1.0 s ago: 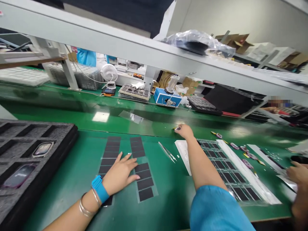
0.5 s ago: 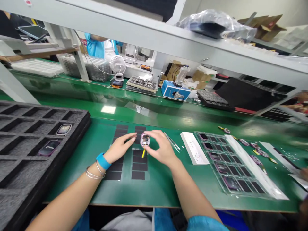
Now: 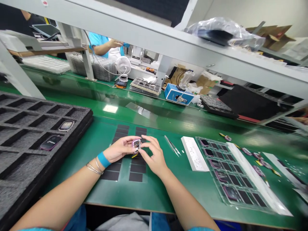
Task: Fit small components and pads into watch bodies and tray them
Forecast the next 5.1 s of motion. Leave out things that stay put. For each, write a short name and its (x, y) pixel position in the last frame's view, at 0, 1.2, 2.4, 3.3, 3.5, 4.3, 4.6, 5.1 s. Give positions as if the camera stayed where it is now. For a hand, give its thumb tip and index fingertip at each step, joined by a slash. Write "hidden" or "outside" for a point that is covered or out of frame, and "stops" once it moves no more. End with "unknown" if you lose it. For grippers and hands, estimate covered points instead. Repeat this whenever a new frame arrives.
purple watch body with yellow-taped battery: (136, 145) (137, 148) (135, 143) (136, 152) (139, 154) (133, 147) (141, 148) (140, 149)
left hand: (136, 150)/(140, 138) (137, 152)/(138, 140) (135, 148)/(135, 136) (133, 153)/(140, 145) (138, 153)/(142, 147) (137, 147)/(136, 143) (144, 144)/(143, 142) (141, 145)/(141, 143)
right hand: (141, 150)/(140, 148) (195, 139)/(193, 141) (136, 153)/(139, 141) (146, 150)/(145, 144) (146, 148)/(143, 142) (152, 147)/(151, 148) (148, 157)/(145, 154) (147, 156)/(144, 154)

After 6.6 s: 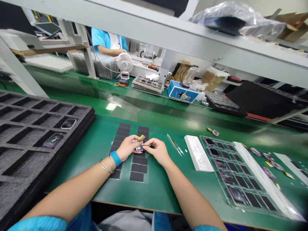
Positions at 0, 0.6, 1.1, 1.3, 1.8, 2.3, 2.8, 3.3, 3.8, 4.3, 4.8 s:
purple watch body with yellow-taped battery: (139, 147) (139, 149) (142, 150) (143, 148) (141, 150) (142, 146) (142, 145) (143, 146) (141, 143) (105, 149) (98, 146)
left hand: (145, 142)/(142, 140) (146, 144)/(142, 142) (147, 146)/(143, 143) (145, 147)/(144, 143) (146, 147)/(143, 144) (142, 143)/(145, 139) (146, 143)/(148, 139) (147, 145)/(150, 143) (146, 148)/(147, 143) (103, 164)/(97, 146) (84, 159)/(96, 145)
right hand: (143, 147)/(146, 146) (142, 147)/(144, 147) (144, 144)/(145, 139) (146, 141)/(145, 142) (143, 145)/(142, 144) (143, 145)/(140, 144) (143, 145)/(146, 133) (141, 148)/(140, 138) (140, 151)/(140, 137) (151, 138)/(149, 136) (147, 142)/(145, 139)

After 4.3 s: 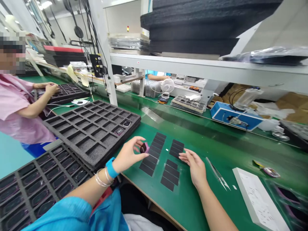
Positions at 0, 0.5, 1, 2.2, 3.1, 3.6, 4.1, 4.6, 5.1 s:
purple watch body with yellow-taped battery: (144, 148) (140, 144) (142, 147) hidden (138, 116) stops
purple watch body with yellow-taped battery: (271, 172) (271, 172) (271, 172) (271, 172) (225, 142) (182, 152) (179, 150) stops
left hand: (148, 153)/(145, 140) (141, 143)/(146, 138) (151, 151)/(149, 141) unknown
right hand: (187, 151)/(184, 149) (182, 153)/(179, 151) (182, 154)/(179, 152) (204, 143)/(199, 142) (223, 149)/(224, 138) (180, 160)/(190, 146) (182, 157)/(181, 155) (178, 157)/(178, 157) (214, 155)/(212, 157)

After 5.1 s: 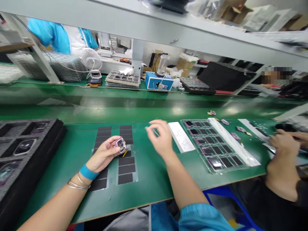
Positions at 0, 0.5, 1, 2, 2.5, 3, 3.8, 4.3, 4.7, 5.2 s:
purple watch body with yellow-taped battery: (121, 144) (122, 146) (123, 153) (122, 147) (115, 142) (118, 147) (123, 154) (126, 150) (123, 151) (120, 151)
left hand: (121, 147)/(122, 138) (121, 147)/(125, 138) (124, 154)/(130, 144) (123, 151)/(126, 139) (116, 145)/(116, 134) (119, 149)/(118, 138) (124, 155)/(123, 144) (129, 150)/(131, 143) (128, 147)/(128, 146) (124, 145)/(124, 143)
right hand: (152, 129)/(151, 131) (145, 132)/(144, 133) (128, 148)/(125, 150) (130, 146)/(129, 149) (123, 155)/(125, 150) (131, 145)/(131, 137) (132, 145)/(130, 141) (131, 142)/(129, 138) (130, 139)/(129, 135) (133, 152)/(130, 153)

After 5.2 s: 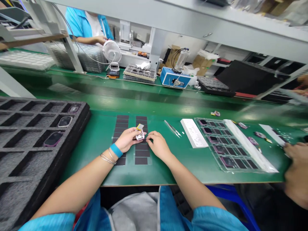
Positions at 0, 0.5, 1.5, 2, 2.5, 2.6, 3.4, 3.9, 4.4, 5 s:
right hand: (147, 140)/(145, 141) (147, 137)/(145, 140) (142, 136)/(146, 135) (142, 136)/(146, 134) (142, 135)/(143, 133) (142, 135)/(144, 129) (144, 130)/(143, 131) (142, 133)/(140, 133) (142, 134)/(141, 132) (142, 136)/(141, 127)

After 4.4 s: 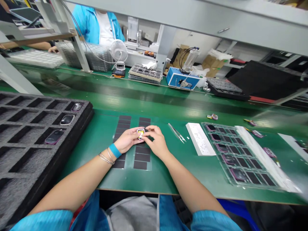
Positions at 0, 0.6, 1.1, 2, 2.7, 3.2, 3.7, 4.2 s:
purple watch body with yellow-taped battery: (141, 133) (142, 135) (142, 136) (135, 130) (137, 132) stops
left hand: (143, 133)/(145, 128) (146, 135)/(147, 131) (147, 137)/(147, 133) (139, 136)/(138, 123) (139, 138)/(137, 127) stops

